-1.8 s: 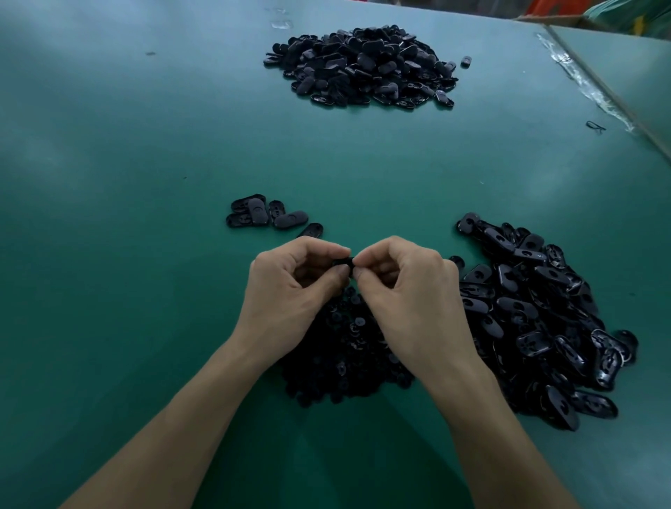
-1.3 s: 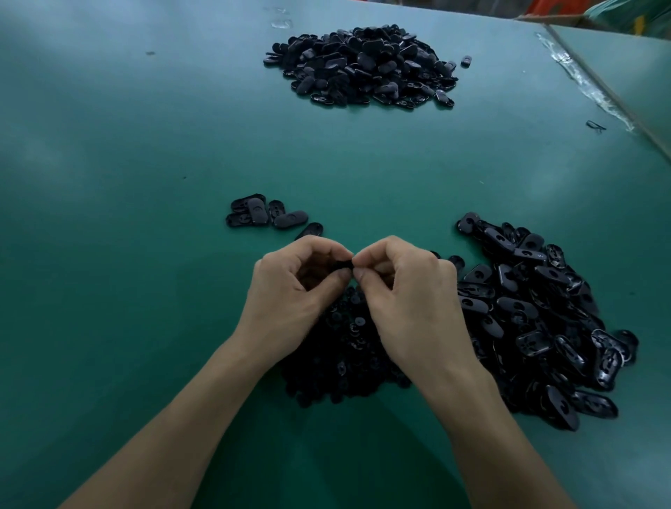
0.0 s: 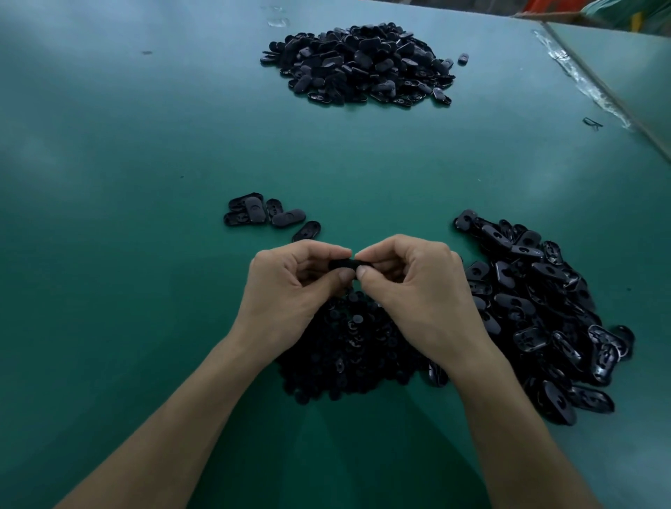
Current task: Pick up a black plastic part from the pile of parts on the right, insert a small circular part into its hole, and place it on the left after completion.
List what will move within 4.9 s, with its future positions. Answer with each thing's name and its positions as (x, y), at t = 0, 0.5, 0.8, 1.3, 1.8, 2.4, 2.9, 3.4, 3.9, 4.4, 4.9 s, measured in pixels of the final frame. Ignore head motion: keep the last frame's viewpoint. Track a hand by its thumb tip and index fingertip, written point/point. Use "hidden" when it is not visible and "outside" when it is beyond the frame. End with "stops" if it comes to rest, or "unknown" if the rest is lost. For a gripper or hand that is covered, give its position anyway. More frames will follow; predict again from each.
black oval plastic part: (348, 264) (345, 270) (340, 252) (272, 216) stops
black oval plastic part: hidden hidden hidden hidden (454, 258) (357, 261) (347, 266) (352, 259) (347, 260) (337, 248) (336, 247)
left hand: (354, 274)/(352, 254) (352, 273)/(350, 264) (330, 251)/(328, 236) (294, 228)/(263, 202) (326, 247)/(332, 233) (344, 250)/(354, 248) (357, 272)/(343, 228) (353, 270)/(346, 250) (340, 257)/(340, 243) (323, 244)/(331, 234) (323, 244)/(328, 233)
right hand: (361, 269)/(355, 262) (360, 271)/(348, 261) (357, 260)/(351, 231) (430, 262)/(433, 241) (435, 259)/(437, 243) (347, 264)/(341, 255) (355, 250)/(347, 217) (360, 241)/(362, 245) (354, 252)/(355, 252) (343, 286)/(343, 284) (346, 289)/(345, 281)

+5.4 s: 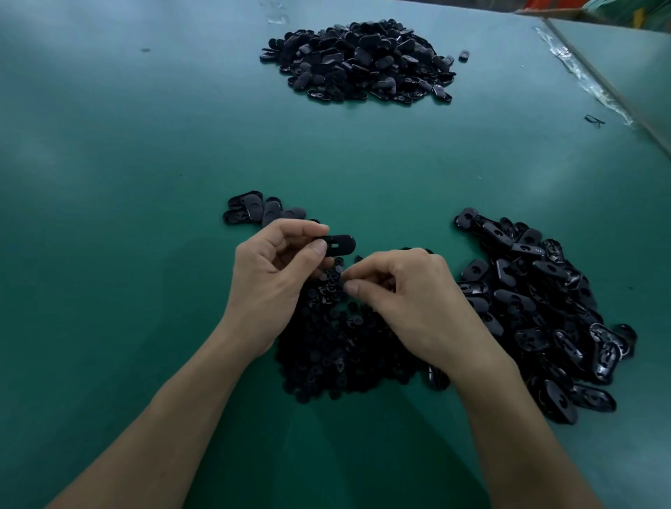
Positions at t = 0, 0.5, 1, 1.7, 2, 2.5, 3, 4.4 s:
black oval plastic part: (334, 246) (336, 247) (339, 252) (345, 262) (344, 263) (340, 264) (346, 262) (346, 263)
left hand: (322, 242)/(326, 231) (323, 243)/(328, 233) (329, 249)/(333, 237) (346, 264)/(349, 248) (346, 266)/(350, 249) (349, 273)/(347, 254) stops
right hand: (346, 284)/(340, 277) (345, 289)/(334, 264) (352, 264)/(348, 259) (355, 260)/(351, 252) (360, 262)/(349, 262) (357, 263)/(344, 259) (355, 269)/(344, 253) (355, 272)/(349, 261)

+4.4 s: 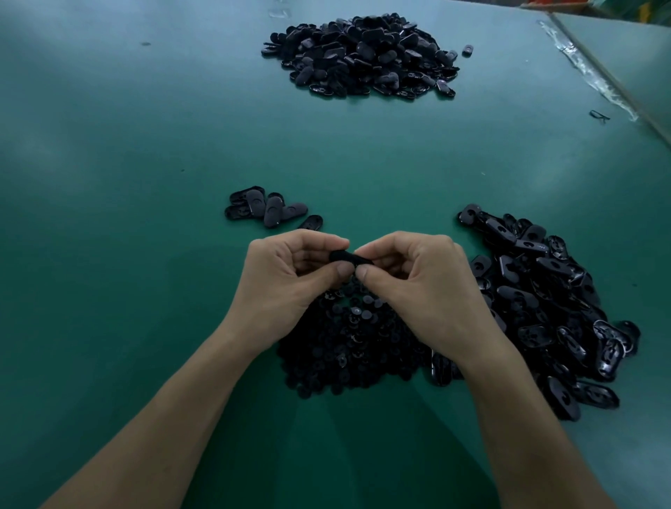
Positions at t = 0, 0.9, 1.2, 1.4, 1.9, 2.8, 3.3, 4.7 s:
black oval plastic part: (350, 258) (323, 233) (257, 209) (250, 205) stops
black oval plastic part: (421, 251) (421, 251) (421, 251) (421, 251) (419, 235) (352, 254) (339, 242) (339, 242)
left hand: (354, 270)/(348, 246) (320, 238)/(317, 218) (274, 219)/(267, 193) (280, 224)/(249, 194) (297, 227)/(251, 176) (344, 253)/(345, 235) (325, 234)/(327, 226) (326, 237)/(329, 228)
right hand: (358, 268)/(352, 257) (360, 260)/(360, 224) (411, 256)/(421, 229) (425, 259)/(421, 238) (433, 231)/(423, 234) (358, 249)/(359, 252) (336, 295)/(339, 284) (352, 301)/(344, 291)

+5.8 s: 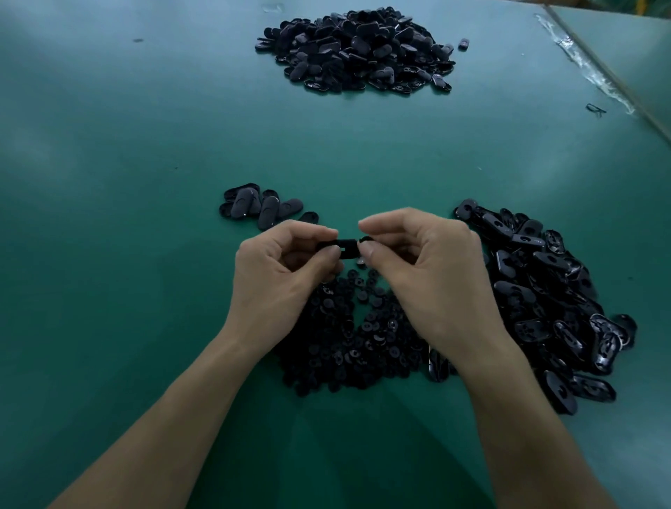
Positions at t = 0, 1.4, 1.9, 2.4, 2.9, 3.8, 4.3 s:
small black round insert: (366, 240) (351, 252) hidden hidden hidden hidden hidden
left hand: (338, 251)/(336, 236) (343, 257)/(344, 242) (346, 259)/(347, 243) (346, 260)/(343, 244) (349, 258)/(345, 244) (351, 263)/(347, 240) (345, 260)/(341, 243)
right hand: (363, 243)/(356, 223) (359, 256)/(348, 251) (358, 256)/(355, 252) (353, 251)/(355, 256) (355, 251)/(344, 230) (356, 259)/(349, 253) (356, 260)/(344, 249)

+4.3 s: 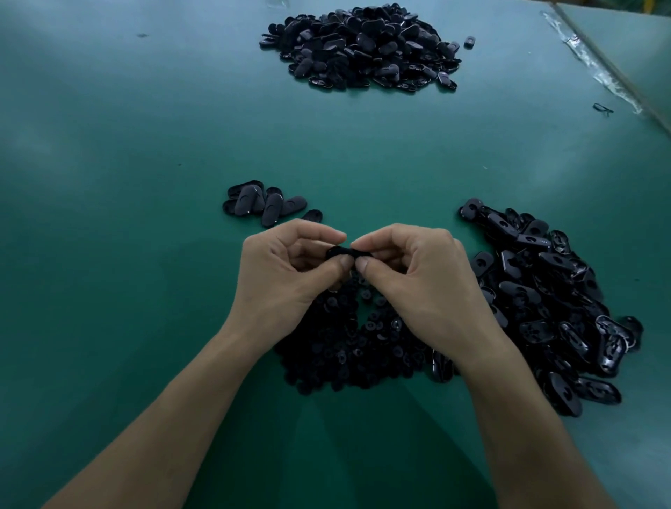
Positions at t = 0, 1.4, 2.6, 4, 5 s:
black oval plastic part: (348, 253) (232, 196) stops
black oval plastic part: hidden hidden hidden (356, 261) (335, 245)
left hand: (349, 258)/(344, 241) (313, 228)/(306, 196) (325, 233)/(333, 228) (370, 277)/(363, 260) (346, 244)/(348, 234)
right hand: (360, 258)/(348, 248) (407, 256)/(402, 234) (420, 253)/(416, 248) (342, 231)/(351, 242) (348, 251)/(352, 239)

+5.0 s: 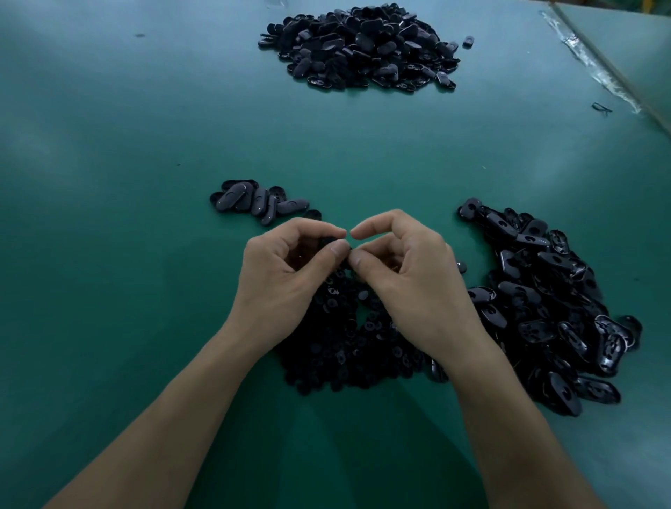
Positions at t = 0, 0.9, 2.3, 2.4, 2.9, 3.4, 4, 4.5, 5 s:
black oval plastic part: (333, 245) (331, 230) (334, 233) (334, 233) (334, 234) (336, 237) (344, 245) (346, 251) (351, 251)
small black round insert: hidden hidden hidden hidden hidden (376, 238) (356, 241) hidden hidden
left hand: (345, 244)/(347, 234) (318, 228)/(320, 219) (323, 232)/(325, 221) (323, 231)/(325, 221) (324, 233)/(326, 222) (325, 235)/(328, 225) (337, 245)/(339, 231) (341, 249)/(346, 237) (347, 252)/(348, 240)
right hand: (347, 251)/(351, 239) (349, 275)/(343, 269) (354, 249)/(364, 263) (356, 250)/(358, 256) (364, 241)/(351, 241) (362, 241)/(375, 228) (355, 244)/(353, 232) (359, 247)/(346, 243) (361, 252)/(369, 250)

